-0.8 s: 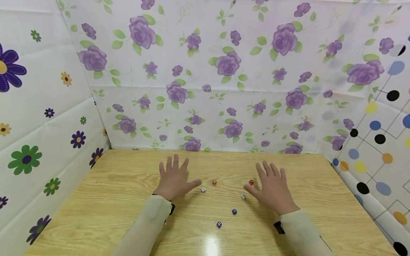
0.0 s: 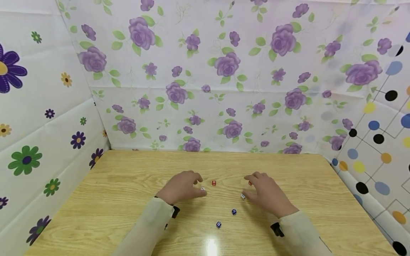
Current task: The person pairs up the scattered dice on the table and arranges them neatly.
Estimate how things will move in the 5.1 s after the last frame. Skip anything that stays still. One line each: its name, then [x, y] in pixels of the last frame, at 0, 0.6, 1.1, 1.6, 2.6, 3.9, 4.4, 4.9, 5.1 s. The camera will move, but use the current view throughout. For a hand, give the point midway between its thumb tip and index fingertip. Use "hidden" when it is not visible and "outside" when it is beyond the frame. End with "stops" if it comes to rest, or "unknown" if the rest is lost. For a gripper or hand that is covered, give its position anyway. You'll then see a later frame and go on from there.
blue die: [234, 212] [234, 212] [234, 212] [233, 212] [232, 217] [229, 226] [228, 227] stops
left hand: [202, 186] [211, 201] [216, 221] [215, 223] [213, 221] [213, 224] [212, 225] [213, 227] [214, 229]
right hand: [240, 184] [237, 198] [233, 208] [232, 211] [230, 215] [227, 223] [228, 224] [228, 227] [228, 227]

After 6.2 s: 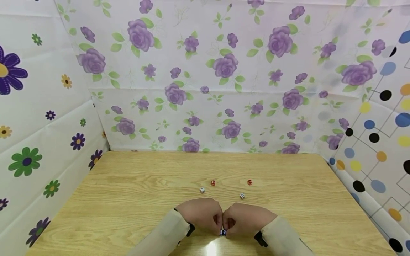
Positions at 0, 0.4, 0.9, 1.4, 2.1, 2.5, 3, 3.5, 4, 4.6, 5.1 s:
white die: [202, 190] [202, 190] hidden hidden [202, 192] [201, 195] [202, 196] [203, 196] [206, 197] stops
white die: [242, 196] [242, 196] hidden hidden [242, 197] [242, 199] [242, 200] [242, 200] [238, 202] stops
left hand: [215, 229] [215, 228] [216, 208] [203, 183] [200, 191] [198, 194] [198, 195] [200, 195] [203, 196] [203, 197] [205, 199]
right hand: [223, 231] [224, 231] [228, 215] [236, 190] [239, 197] [240, 197] [240, 197] [240, 198] [235, 201] stops

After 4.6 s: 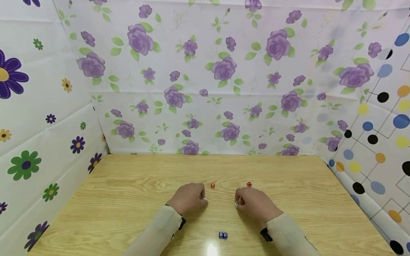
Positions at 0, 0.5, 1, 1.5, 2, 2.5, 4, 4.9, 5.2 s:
white die: [206, 200] [207, 202] [208, 203] [210, 204] [211, 206] [213, 208] [218, 209] [220, 210] [221, 210]
white die: [236, 204] [236, 205] [236, 206] [235, 206] [235, 207] [233, 208] [230, 210] stops
left hand: [202, 199] [205, 202] [204, 203] [206, 205] [207, 205] [210, 208] [214, 209] stops
right hand: [233, 203] [232, 205] [233, 204] [232, 206] [233, 206] [231, 208] [228, 210] stops

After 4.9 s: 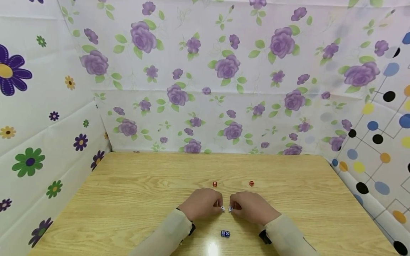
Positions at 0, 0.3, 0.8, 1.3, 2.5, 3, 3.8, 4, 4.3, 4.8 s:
left hand: [218, 207] [219, 207] [219, 208] [219, 207] [219, 210] [216, 202] [214, 182] [214, 184] [213, 187] [215, 191]
right hand: [229, 208] [228, 208] [228, 208] [227, 209] [227, 209] [231, 206] [247, 182] [246, 184] [245, 187] [243, 189]

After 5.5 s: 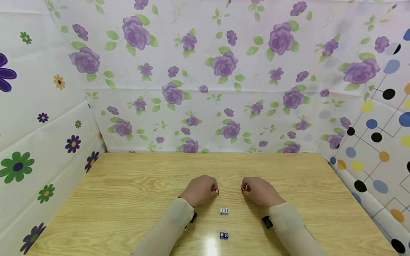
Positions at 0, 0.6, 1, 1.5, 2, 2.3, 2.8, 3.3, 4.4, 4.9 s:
red die: [243, 190] [243, 191] [240, 192] [239, 193] [235, 193] [235, 193] [234, 194] [231, 194] stops
right hand: [240, 190] [240, 190] [237, 192] [236, 192] [233, 193] [232, 194] [231, 193] [232, 192] [226, 194] [227, 195]

